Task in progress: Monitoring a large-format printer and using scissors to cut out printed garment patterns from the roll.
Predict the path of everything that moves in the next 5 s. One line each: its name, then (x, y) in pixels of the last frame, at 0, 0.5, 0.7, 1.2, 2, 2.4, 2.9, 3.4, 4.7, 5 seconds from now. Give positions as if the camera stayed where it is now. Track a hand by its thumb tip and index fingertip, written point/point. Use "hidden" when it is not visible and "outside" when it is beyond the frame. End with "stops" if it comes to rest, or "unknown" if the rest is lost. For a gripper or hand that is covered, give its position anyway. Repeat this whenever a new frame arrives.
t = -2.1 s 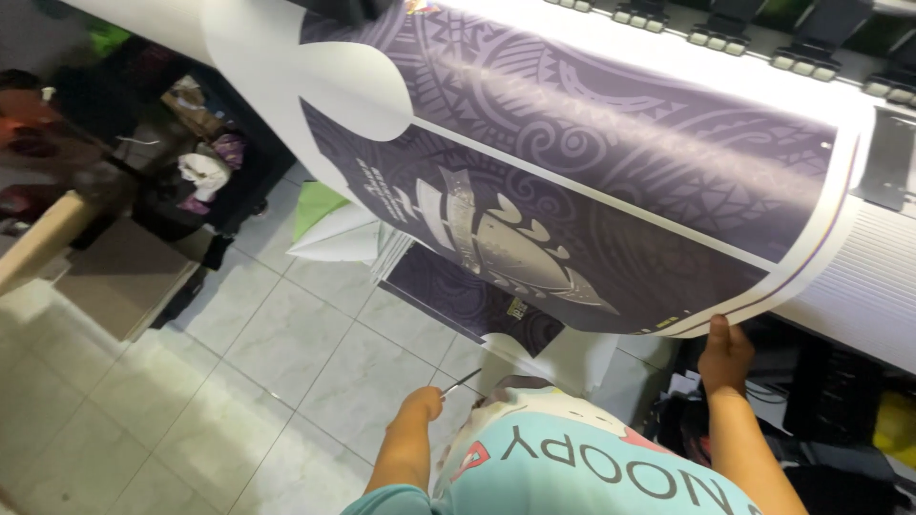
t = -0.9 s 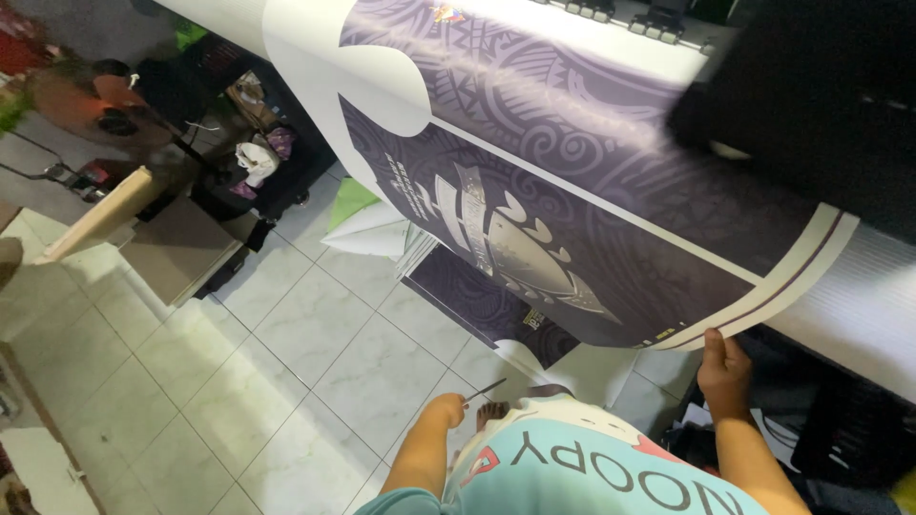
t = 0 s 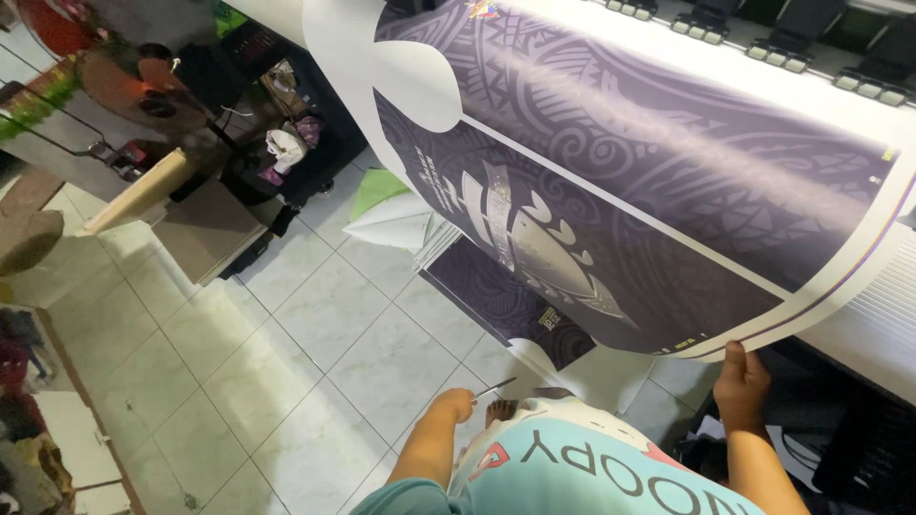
scissors: (485, 393) (480, 391) (480, 393) (485, 392) (484, 401) (486, 394) (482, 387) (477, 384) (491, 433) (491, 436)
purple printed garment pattern sheet: (594, 183) (595, 182) (586, 183) (576, 181) (579, 184) (581, 185) (592, 186) (590, 195) (568, 189) (569, 191)
left hand: (467, 407)/(475, 404) (459, 407)/(468, 397) (460, 409)/(471, 403) (455, 407)/(475, 405) (462, 418)/(475, 415) (462, 412)/(476, 407) (456, 402)/(471, 397) (452, 396)/(466, 391) (473, 451)/(487, 444) (472, 451)/(487, 447)
right hand: (736, 343)/(727, 345) (741, 347)/(730, 351) (740, 353)/(729, 356) (730, 353)/(721, 373) (723, 344)/(716, 339) (726, 345)/(721, 339) (731, 348)/(719, 364) (727, 355)/(717, 377) (710, 349)/(702, 348) (707, 350)/(701, 363)

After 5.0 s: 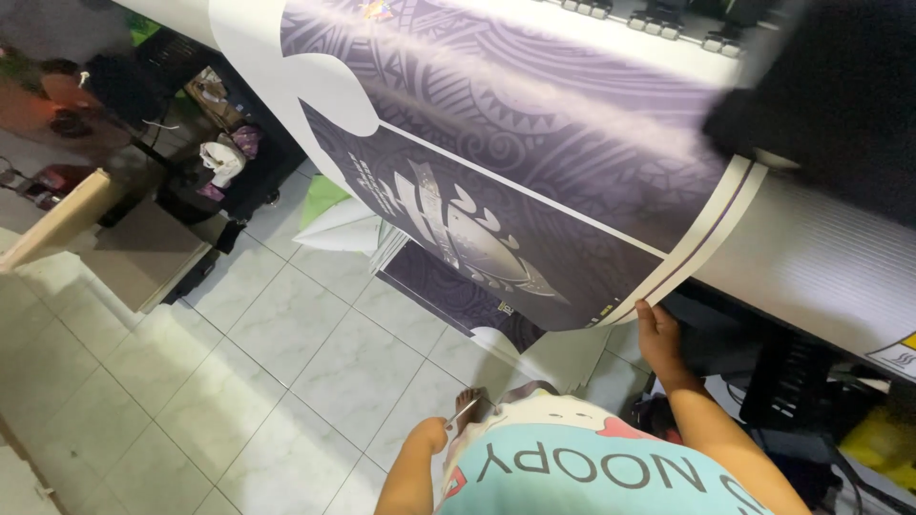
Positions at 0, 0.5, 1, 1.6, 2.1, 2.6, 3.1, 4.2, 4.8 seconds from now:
scissors: (455, 418) (446, 401) (437, 374) (437, 356) (443, 362) (449, 391) (459, 414) (438, 396) (434, 374)
purple printed garment pattern sheet: (501, 169) (508, 175) (514, 174) (515, 173) (513, 169) (500, 176) (518, 174) (518, 188) (503, 190)
left hand: (437, 434)/(453, 429) (426, 420)/(441, 415) (414, 389)/(427, 386) (414, 365)/(425, 365) (423, 373)/(431, 375) (443, 404)/(440, 415) (447, 432)/(448, 430) (421, 416)/(431, 411) (405, 384)/(424, 382)
right hand: (641, 303)/(638, 316) (644, 309)/(642, 306) (649, 311)/(642, 324) (646, 314)/(641, 323) (644, 316)/(639, 327) (646, 312)/(642, 335) (649, 307)/(647, 309) (647, 318)/(645, 326) (642, 333)/(638, 339)

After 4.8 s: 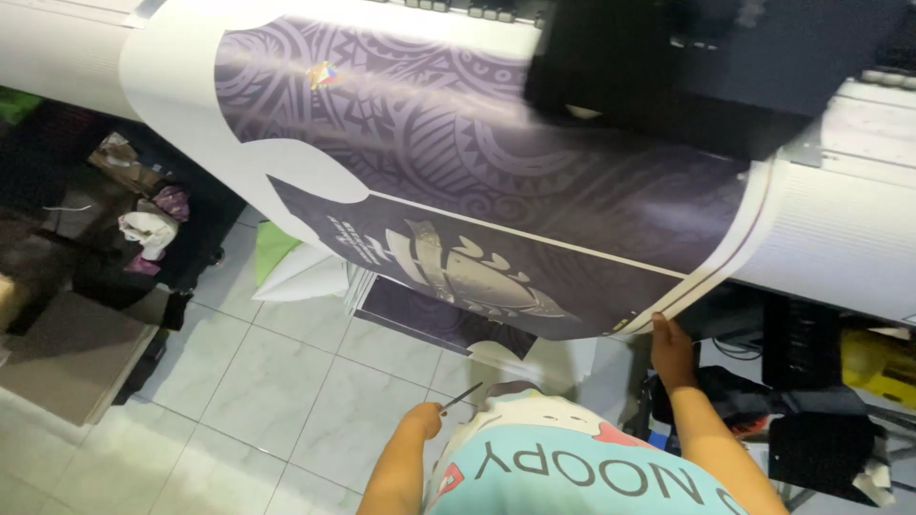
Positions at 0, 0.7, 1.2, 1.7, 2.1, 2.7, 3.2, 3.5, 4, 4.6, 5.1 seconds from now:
scissors: (454, 402) (433, 391) (427, 401) (502, 431) (500, 484) (498, 453) (455, 400) (431, 370) (437, 366) (427, 377) (415, 403)
left hand: (428, 422)/(444, 413) (413, 405)/(423, 403) (400, 419)/(420, 411) (497, 447)/(495, 443) (495, 513)/(498, 500) (499, 465)/(498, 460) unknown
right hand: (658, 314)/(652, 320) (659, 316)/(653, 330) (653, 311)/(642, 322) (638, 315)/(641, 331) (638, 310)/(642, 318) (633, 312)/(629, 311) (639, 317)/(637, 333) (646, 314)/(641, 319) stops

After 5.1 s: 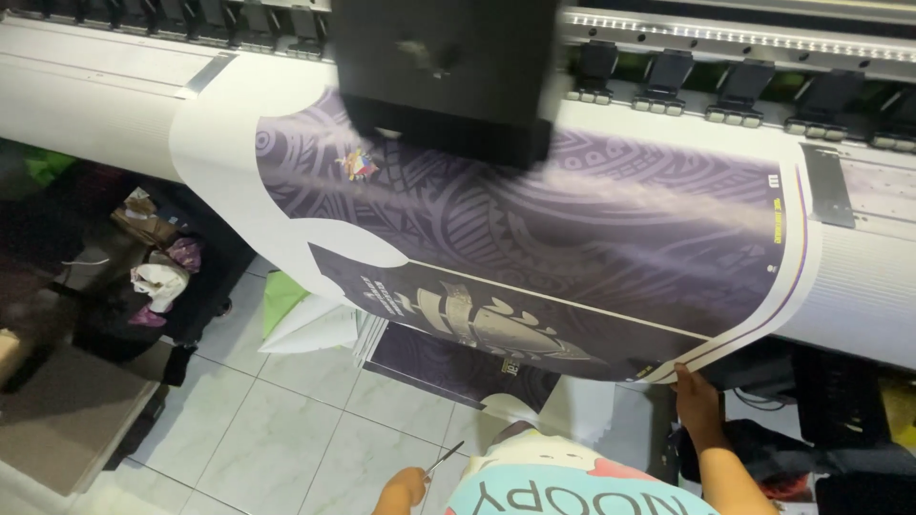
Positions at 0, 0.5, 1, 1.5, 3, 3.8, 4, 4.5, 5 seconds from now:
scissors: (438, 461) (451, 456) (491, 470) outside (467, 433) (464, 444) (460, 459) (511, 475) outside
purple printed garment pattern sheet: (522, 255) (505, 248) (502, 257) (507, 256) (512, 250) (538, 248) (517, 257) (484, 254) (491, 252)
left hand: (416, 490)/(431, 478) (432, 476)/(448, 471) (471, 500)/(488, 487) outside (450, 454)/(458, 444) (449, 465)/(453, 461) (450, 478)/(450, 475) (497, 502)/(506, 491) outside
right hand: (681, 365)/(672, 370) (673, 366)/(666, 377) (659, 369)/(657, 375) (654, 364)/(653, 370) (667, 376)/(663, 375) (683, 380)/(675, 377) (677, 380)/(669, 375) (680, 354)/(684, 363) (666, 348)/(684, 365)

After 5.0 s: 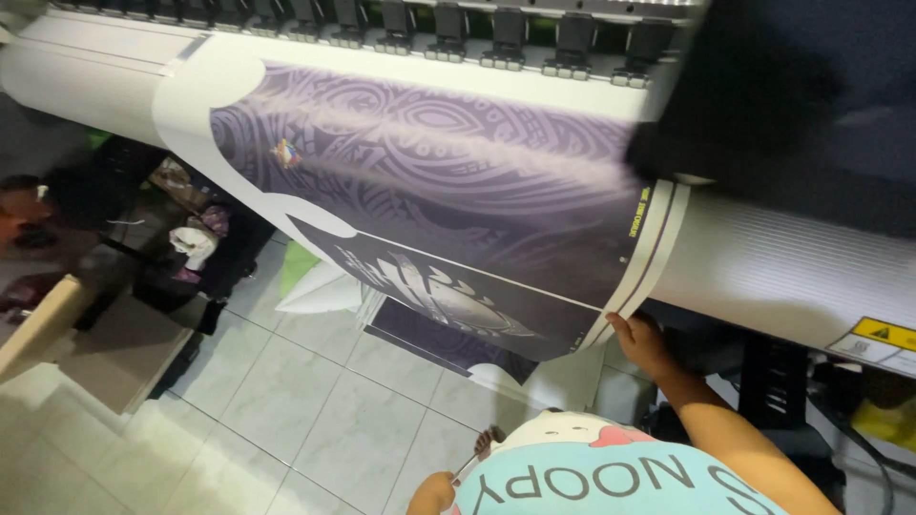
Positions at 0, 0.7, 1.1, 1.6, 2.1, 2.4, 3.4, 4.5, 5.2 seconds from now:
scissors: (462, 469) (468, 457) (444, 417) (434, 403) (423, 412) (428, 413) (518, 476) (498, 498) (457, 418)
purple printed garment pattern sheet: (444, 217) (464, 220) (486, 227) (485, 221) (481, 214) stops
left hand: (451, 488)/(462, 485) (464, 471)/(465, 469) (421, 438)/(436, 430) (412, 415)/(428, 411) (408, 423)/(410, 424) (410, 426)/(417, 423) (496, 460)/(475, 436) outside/(492, 512) (442, 439)/(448, 432)
right hand: (609, 318)/(629, 338) (615, 316)/(617, 321) (632, 319)/(633, 327) (639, 322)/(643, 325) (635, 319)/(637, 325) (634, 321)/(641, 326) (612, 320)/(618, 336) (605, 317)/(617, 335) (616, 323)/(619, 329)

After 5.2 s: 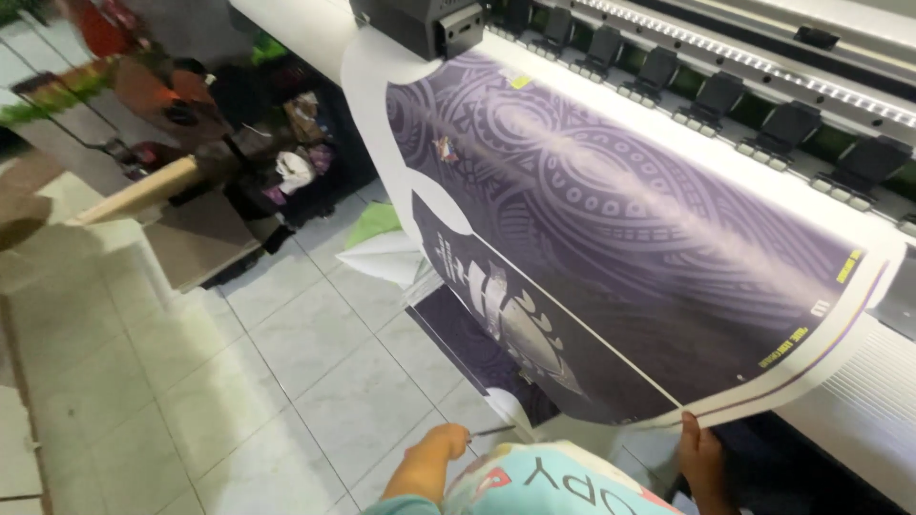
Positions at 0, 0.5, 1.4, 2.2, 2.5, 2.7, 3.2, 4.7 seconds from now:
scissors: (482, 433) (458, 421) (457, 431) outside outside outside outside (458, 451)
purple printed garment pattern sheet: (587, 250) (578, 251) (557, 240) (576, 243) (576, 257) (579, 256) (580, 257) (588, 267)
left hand: (462, 446)/(468, 443) (439, 427)/(442, 428) (424, 435)/(446, 435) outside outside outside outside (434, 462)/(443, 459)
right hand: (688, 417)/(685, 423) (699, 418)/(694, 429) (684, 427)/(680, 426) (669, 413)/(689, 444) (666, 413)/(686, 443) (661, 417)/(678, 445) (658, 420)/(663, 445) (674, 432)/(674, 449)

